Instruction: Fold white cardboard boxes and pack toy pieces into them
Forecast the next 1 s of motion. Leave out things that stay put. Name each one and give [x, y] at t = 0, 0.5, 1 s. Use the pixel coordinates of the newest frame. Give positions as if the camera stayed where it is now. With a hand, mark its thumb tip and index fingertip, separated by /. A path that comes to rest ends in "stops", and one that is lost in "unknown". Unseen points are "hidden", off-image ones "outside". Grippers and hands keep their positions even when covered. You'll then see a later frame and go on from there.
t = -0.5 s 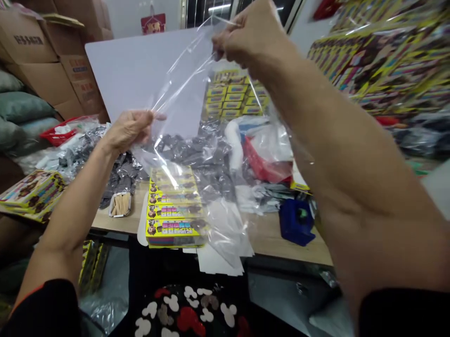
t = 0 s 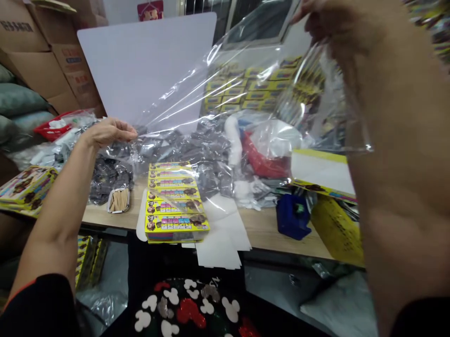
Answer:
clear plastic bag: [246, 108] [192, 158] [184, 184]
left hand: [136, 137]/[133, 136] [150, 131]/[157, 116] [155, 94]/[163, 108]
right hand: [301, 0]/[297, 32] [219, 88]/[198, 85] [180, 54]/[187, 72]

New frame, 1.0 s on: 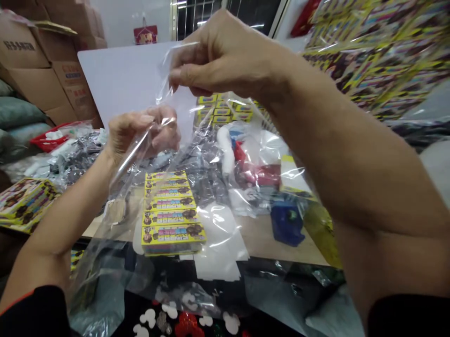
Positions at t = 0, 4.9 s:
yellow display box of toy packs: [170, 213] [179, 238]
clear plastic bag: [179, 197] [183, 181]
left hand: [151, 115]/[159, 126] [157, 197]/[157, 185]
right hand: [172, 81]/[179, 96] [196, 213]/[195, 208]

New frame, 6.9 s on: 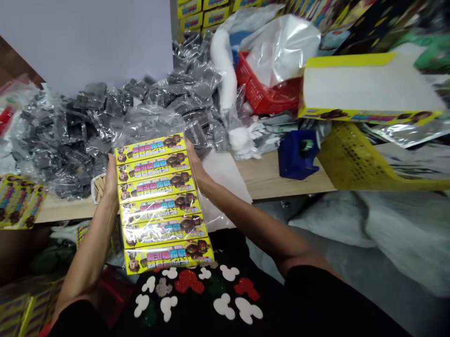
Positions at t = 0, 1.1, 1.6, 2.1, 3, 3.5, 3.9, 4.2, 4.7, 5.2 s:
yellow display box of toy packs: [162, 204] [121, 106] [145, 149] [142, 149] [141, 138] [138, 128] [132, 117] [129, 128] [130, 129] [139, 146]
clear plastic bag: [158, 178] [120, 123] [144, 154] [141, 150] [142, 142] [136, 129] [132, 117] [133, 129] [134, 127] [130, 135]
left hand: [117, 152]/[138, 160] [78, 163]/[97, 162] [54, 131]/[106, 136] [74, 101]/[90, 113] [108, 162]/[111, 157] [88, 140]/[77, 145] [68, 115]/[57, 125] [145, 156]/[141, 156] [173, 156]/[174, 153] [47, 130]/[17, 123]

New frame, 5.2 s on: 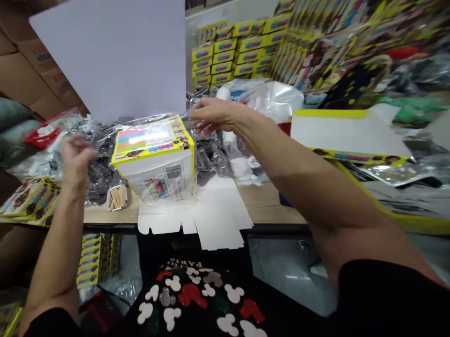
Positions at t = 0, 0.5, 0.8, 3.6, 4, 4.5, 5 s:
yellow display box of toy packs: [156, 159] [156, 159] [151, 157] [157, 173] stops
clear plastic bag: [151, 152] [151, 144] [152, 144] [147, 149] [145, 149] [142, 130] [156, 133]
left hand: [99, 143]/[82, 137] [84, 107]/[76, 107] [123, 142]/[116, 145] [107, 138]/[99, 132] [102, 143]/[72, 106] [43, 75]/[46, 88] [84, 91]/[86, 94]
right hand: [186, 122]/[187, 118] [192, 94]/[190, 98] [180, 128]/[183, 119] [185, 110]/[183, 113] [201, 113]/[172, 71] [197, 69]/[201, 68] unknown

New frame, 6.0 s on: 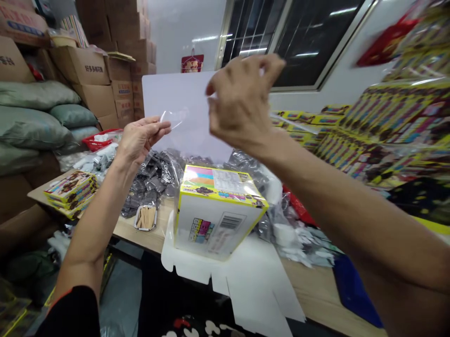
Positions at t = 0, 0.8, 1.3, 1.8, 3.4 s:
clear plastic bag: [207, 175] [210, 175] [222, 179] [226, 190] [226, 195]
left hand: [164, 124]/[161, 120] [165, 123]/[153, 114] [181, 115]/[180, 110] [182, 146]/[180, 141] [179, 197]/[173, 184]
right hand: [207, 106]/[199, 103] [202, 73]/[201, 80] unknown

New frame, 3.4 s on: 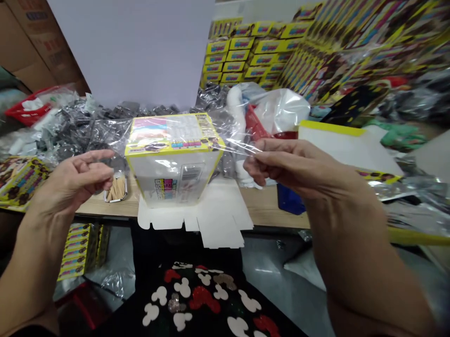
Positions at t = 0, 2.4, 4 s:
yellow display box of toy packs: [174, 159] [65, 287] hidden
clear plastic bag: [174, 152] [83, 272] hidden
left hand: [114, 171]/[111, 155] [23, 300]/[49, 276] [84, 235]/[79, 234]

